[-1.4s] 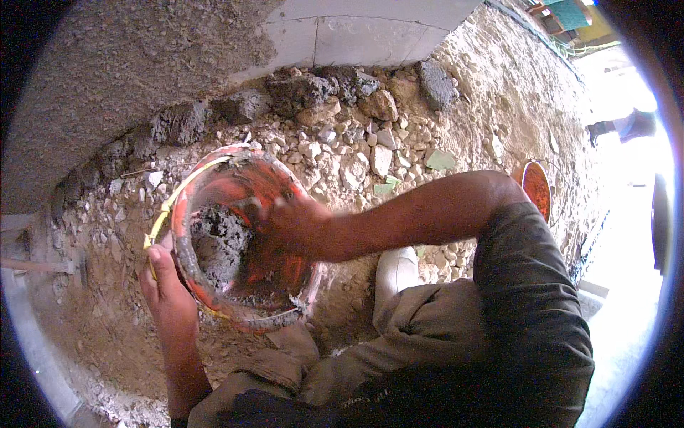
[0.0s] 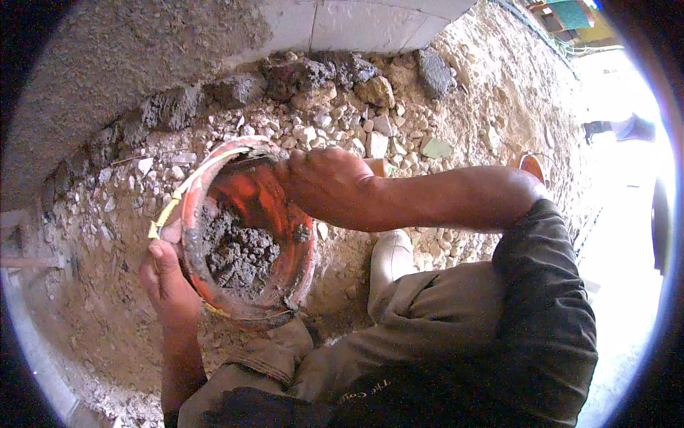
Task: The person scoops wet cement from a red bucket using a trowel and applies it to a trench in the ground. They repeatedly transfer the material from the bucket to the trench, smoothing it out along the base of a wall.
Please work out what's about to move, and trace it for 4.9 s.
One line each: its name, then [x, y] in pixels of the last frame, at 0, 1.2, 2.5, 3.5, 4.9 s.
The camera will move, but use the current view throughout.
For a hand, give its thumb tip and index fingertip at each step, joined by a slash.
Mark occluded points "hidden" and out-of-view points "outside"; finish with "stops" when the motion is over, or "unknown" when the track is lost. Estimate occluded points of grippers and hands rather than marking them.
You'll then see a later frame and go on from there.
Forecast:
red bucket with yellow handle: [246, 230] [225, 240] [206, 225] [207, 223] [205, 229]
metal trowel: [262, 169] [245, 263] [378, 98] [367, 89] [323, 82]
left hand: [152, 241]/[182, 221] [129, 261]/[162, 226] [92, 259]/[122, 226] [93, 261]/[119, 232] [94, 263]/[117, 235]
right hand: [301, 196]/[291, 177] [289, 276]/[277, 265] [404, 126]/[410, 124] [396, 120]/[399, 111] [369, 87]/[365, 79]

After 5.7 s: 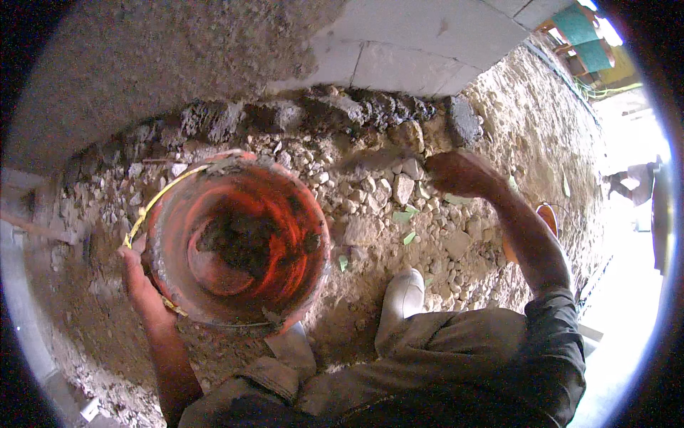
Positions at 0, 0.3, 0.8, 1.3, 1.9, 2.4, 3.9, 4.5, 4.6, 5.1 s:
red bucket with yellow handle: [237, 244] [246, 244] [260, 245] [252, 238] [256, 224] [249, 229] [256, 235] [244, 216] [241, 215] [226, 228]
metal trowel: [385, 160] [320, 194] [283, 248] [273, 239] [266, 178] [301, 224] [256, 261] [341, 204] [390, 164] [437, 86]
left hand: [120, 247]/[154, 224] [138, 240]/[177, 217] [167, 247]/[198, 226] [154, 221]/[186, 200] [146, 193]/[182, 182] [144, 202]/[181, 187] [164, 229]/[197, 205] [115, 217]/[154, 182] [112, 218]/[142, 197] [103, 233]/[133, 208]
right hand: [433, 183]/[432, 168] [399, 209]/[389, 191] [342, 265]/[330, 245] [336, 260]/[325, 243] [316, 232]/[302, 212] [347, 253]/[351, 242] [293, 294]/[293, 284] [393, 227]/[392, 233] [437, 197]/[432, 195] [456, 136]/[460, 126]

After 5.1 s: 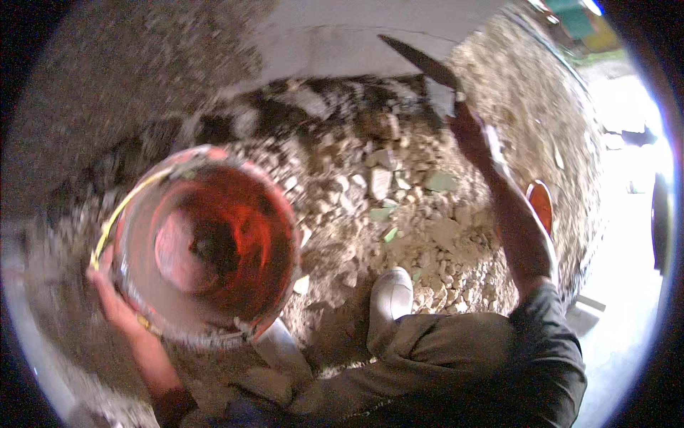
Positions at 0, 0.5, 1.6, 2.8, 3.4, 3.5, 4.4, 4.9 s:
red bucket with yellow handle: [205, 247] [214, 260] [219, 265] [197, 249] [220, 269] [216, 273] [182, 232] [175, 231]
metal trowel: [427, 66] [229, 214] [252, 250] [428, 72] [263, 257] [243, 215] [420, 101] [446, 109]
left hand: [89, 272]/[113, 240] [122, 246]/[156, 218] [126, 267]/[158, 233] [83, 280]/[106, 246] [132, 258]/[159, 232] [129, 264]/[155, 232] [91, 270]/[107, 249] [91, 270]/[105, 257]
right hand: [452, 122]/[457, 109] [315, 236]/[286, 219] [300, 267]/[287, 248] [452, 142]/[454, 127] [327, 266]/[317, 249] [320, 254]/[309, 236] [436, 163]/[441, 146] [456, 134]/[443, 141]

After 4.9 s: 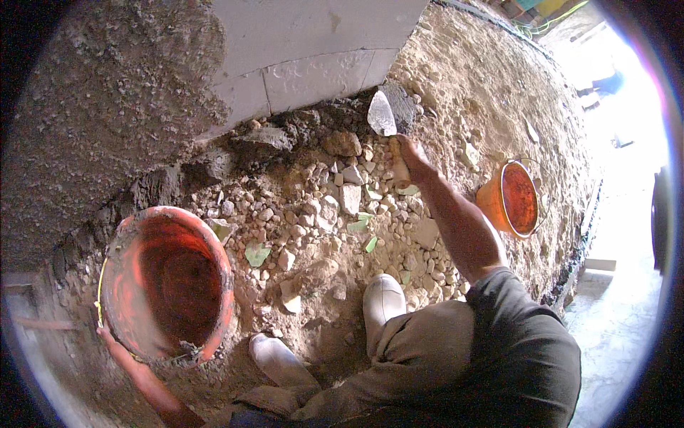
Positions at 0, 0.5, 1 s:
red bucket with yellow handle: [167, 285] [168, 288] [159, 302]
metal trowel: [382, 116] [396, 116] [485, 311]
left hand: [98, 328]/[108, 317] [93, 329]/[106, 311] [96, 312]/[113, 316]
right hand: [396, 135]/[386, 145] [404, 143]/[402, 151] [478, 348]/[479, 345]

